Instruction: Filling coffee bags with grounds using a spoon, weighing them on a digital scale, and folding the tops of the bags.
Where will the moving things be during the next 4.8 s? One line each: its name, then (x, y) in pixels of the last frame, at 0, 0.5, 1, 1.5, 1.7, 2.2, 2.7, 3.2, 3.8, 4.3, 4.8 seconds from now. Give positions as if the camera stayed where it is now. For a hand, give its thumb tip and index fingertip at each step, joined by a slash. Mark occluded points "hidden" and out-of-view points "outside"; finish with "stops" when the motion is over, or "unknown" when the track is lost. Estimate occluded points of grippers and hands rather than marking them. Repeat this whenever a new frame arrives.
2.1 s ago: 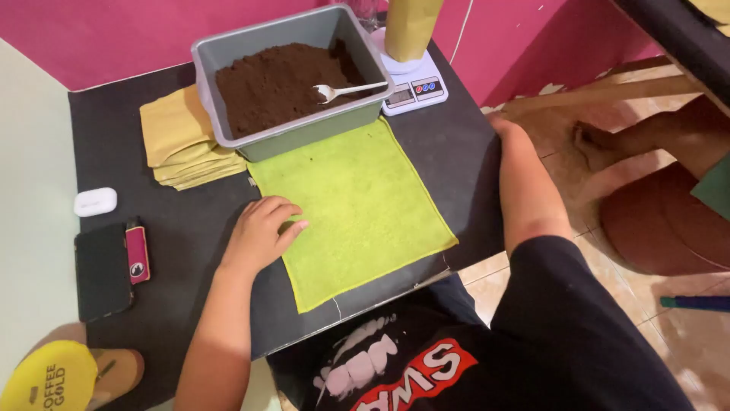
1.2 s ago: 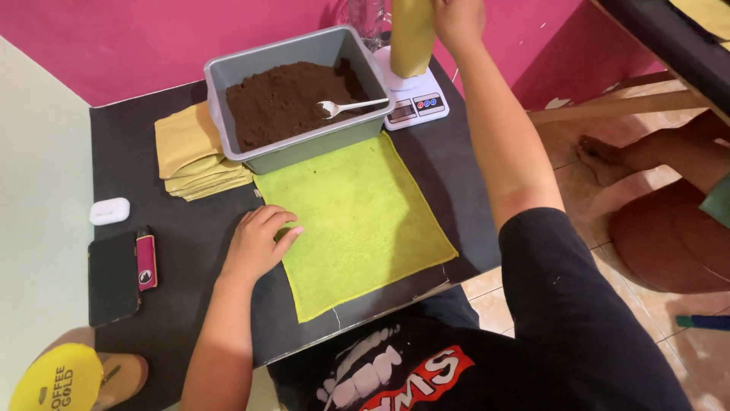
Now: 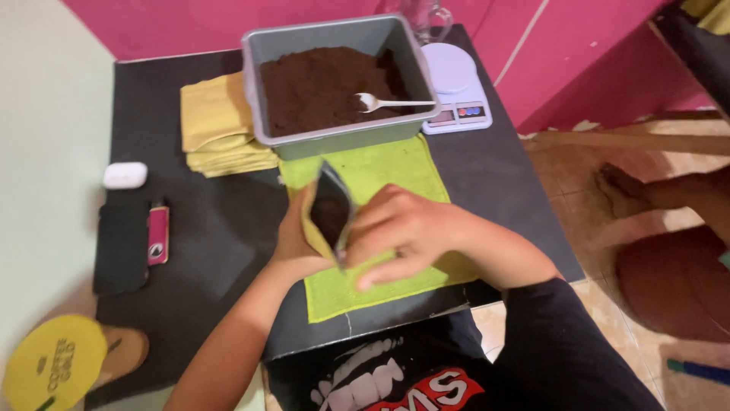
yellow kraft coffee pouch: (325, 215) (343, 260) (366, 217) (335, 221) (350, 156) (389, 211) (386, 222) (382, 216) (400, 205) (393, 221) (393, 208)
left hand: (316, 207)/(329, 199) (330, 234)/(320, 214) (363, 280)/(342, 189) (316, 250)/(319, 245) (322, 218)/(316, 218) (347, 249)/(339, 220) (394, 253)/(372, 212) (371, 206)/(364, 190) (392, 181)/(397, 184) (401, 173)/(407, 175) (378, 177)/(383, 182)
right hand: (353, 283)/(344, 271) (443, 318)/(409, 196) (377, 264)/(393, 168) (369, 239)/(367, 232) (391, 195)/(390, 191) (407, 224)/(397, 196) (395, 247)/(390, 201) (422, 194)/(420, 184) (438, 179)/(433, 169) (431, 174)/(428, 169) (430, 173)/(428, 169)

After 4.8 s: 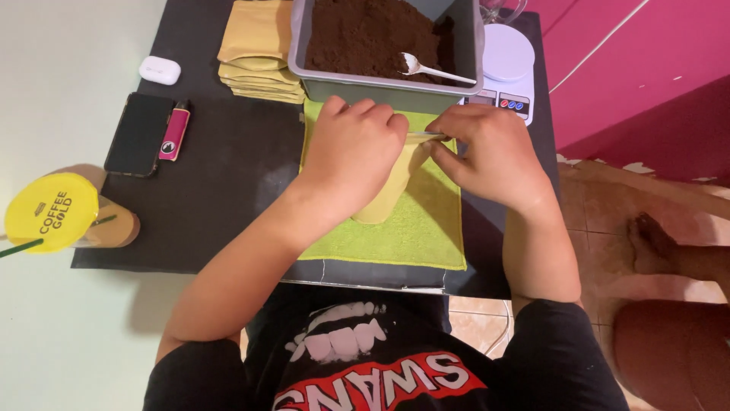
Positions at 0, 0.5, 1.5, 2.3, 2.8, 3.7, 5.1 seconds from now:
yellow kraft coffee pouch: (397, 180) (392, 188) (385, 181) (365, 200) (376, 193) outside outside
left hand: (384, 136)/(387, 142) (391, 134)/(392, 141) (377, 144)/(369, 148) (357, 161)/(359, 157) (345, 170)/(348, 168) outside (245, 31)/(231, 23)
right hand: (436, 146)/(435, 140) (419, 146)/(418, 141) (406, 147)/(406, 142) (376, 159)/(380, 150) (423, 151)/(431, 157) (444, 179)/(442, 185) (435, 188)/(442, 190)

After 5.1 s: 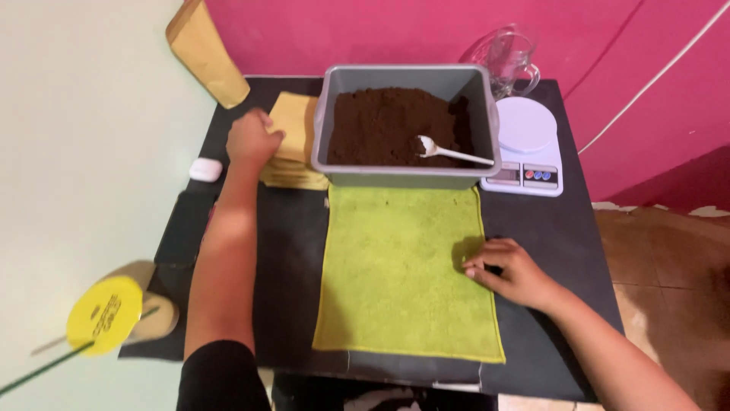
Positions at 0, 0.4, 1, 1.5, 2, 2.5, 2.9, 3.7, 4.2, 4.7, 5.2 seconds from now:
yellow kraft coffee pouch: (292, 128) (239, 104) (444, 255) (392, 219) (406, 186) (389, 149) (420, 193) (431, 209) (477, 154) (460, 135) (435, 125)
left hand: (280, 131)/(269, 126) (208, 134)/(193, 139) (347, 169)/(346, 184) (314, 145)/(319, 155) (407, 232)/(381, 168) (451, 236)/(424, 198) (462, 284)/(453, 222) (443, 333)/(427, 198) (424, 207)/(443, 182) (400, 175)/(406, 179) (404, 177)/(389, 189)
right hand: (462, 272)/(470, 273) (468, 265)/(466, 264) (520, 241)/(489, 223) (434, 281)/(420, 256) (434, 185)/(430, 189) (400, 213)/(414, 222) (418, 250)/(453, 246) (435, 232)/(454, 222) (434, 207)/(454, 197) (435, 177)/(446, 183) (426, 170)/(434, 192)

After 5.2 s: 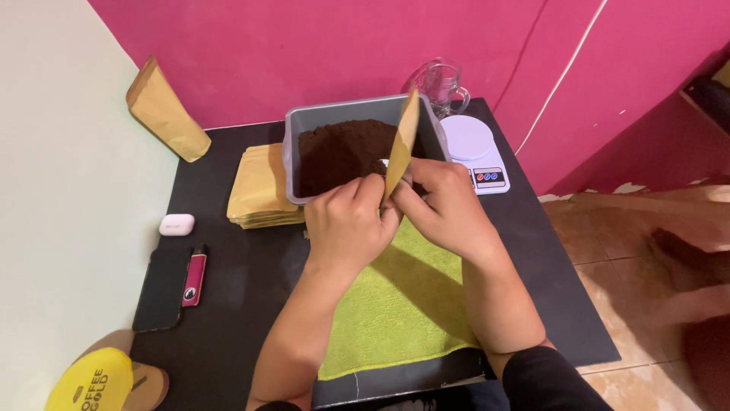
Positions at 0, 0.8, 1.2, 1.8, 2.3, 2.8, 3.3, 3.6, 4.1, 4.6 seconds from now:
yellow kraft coffee pouch: (403, 143) (384, 140) (341, 161) (281, 162) (280, 159) (297, 174) (355, 156) (368, 159) (383, 145) (370, 144)
left hand: (383, 193)/(372, 205) (390, 186)/(406, 165) (317, 179)/(395, 145) (268, 196)/(337, 132) (290, 197)/(350, 136) (260, 201)/(302, 127) (263, 189)/(279, 147) (282, 184)/(264, 140) (304, 168)/(288, 129) (294, 164)/(280, 135)
right hand: (401, 183)/(411, 200) (404, 166)/(396, 167) (393, 172)/(382, 191) (341, 262)/(340, 206) (329, 260)/(326, 201) (346, 271)/(329, 215) (397, 192)/(389, 190) (427, 179)/(434, 194) (457, 173)/(480, 155) (458, 164)/(457, 152)

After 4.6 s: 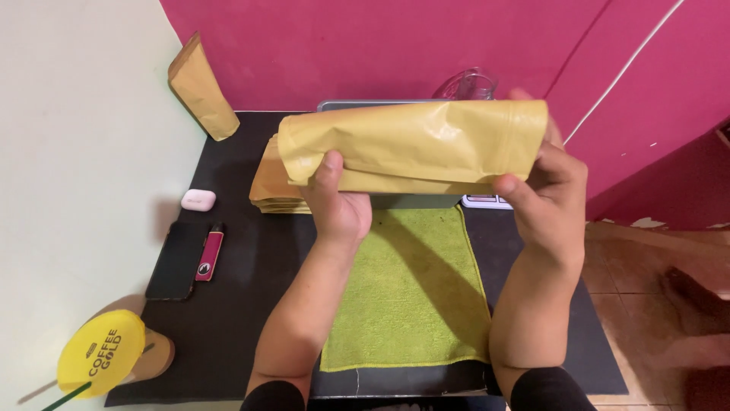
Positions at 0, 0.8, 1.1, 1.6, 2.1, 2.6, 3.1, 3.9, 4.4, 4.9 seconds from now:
yellow kraft coffee pouch: (411, 145) (454, 191) (459, 202) (463, 138) (457, 184) (458, 119) (441, 168) (443, 270) (468, 246) (461, 203)
left hand: (333, 155)/(320, 126) (374, 236)/(366, 128) (402, 249)/(403, 187) (428, 248)/(408, 161) (401, 268)/(392, 201) (412, 212)/(390, 167) (374, 232)/(372, 178) (412, 216)/(403, 169) (408, 210)/(406, 163) (362, 213)/(379, 152)
right hand: (500, 175)/(498, 164) (527, 181)/(566, 140) (539, 176)/(578, 123) (420, 174)/(457, 128) (542, 145)/(617, 106) (403, 186)/(432, 149) (543, 138)/(599, 102) (405, 209)/(400, 172) (421, 216)/(429, 163) (564, 225)/(580, 203)

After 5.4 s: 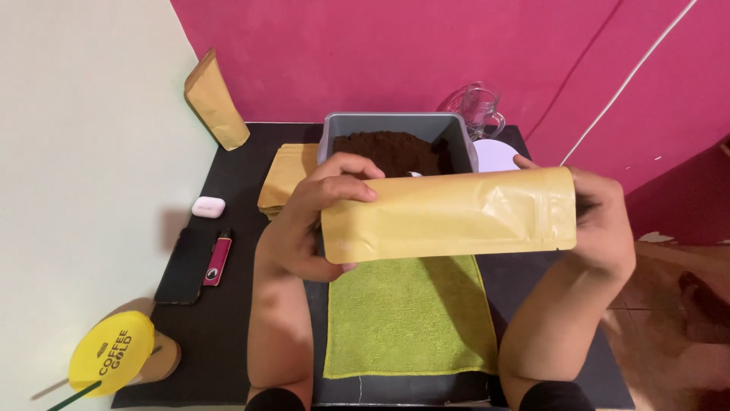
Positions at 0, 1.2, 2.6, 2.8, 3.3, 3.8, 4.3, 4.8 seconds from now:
yellow kraft coffee pouch: (451, 215) (450, 193) (463, 224) (491, 166) (580, 116) (525, 129) (520, 130) (520, 130)
left hand: (354, 262)/(373, 198) (371, 217)/(368, 156) (413, 207)/(382, 156) (438, 218)/(396, 146) (403, 223)/(360, 119) (349, 263)/(295, 135) (348, 278)/(298, 142) (349, 276)/(304, 141)
right hand: (531, 227)/(531, 174) (562, 234)/(622, 191) (449, 231)/(456, 175) (420, 213)/(424, 185) (542, 141)/(591, 112) (496, 152)/(530, 128) (541, 180)/(562, 161) (520, 209)/(548, 185)

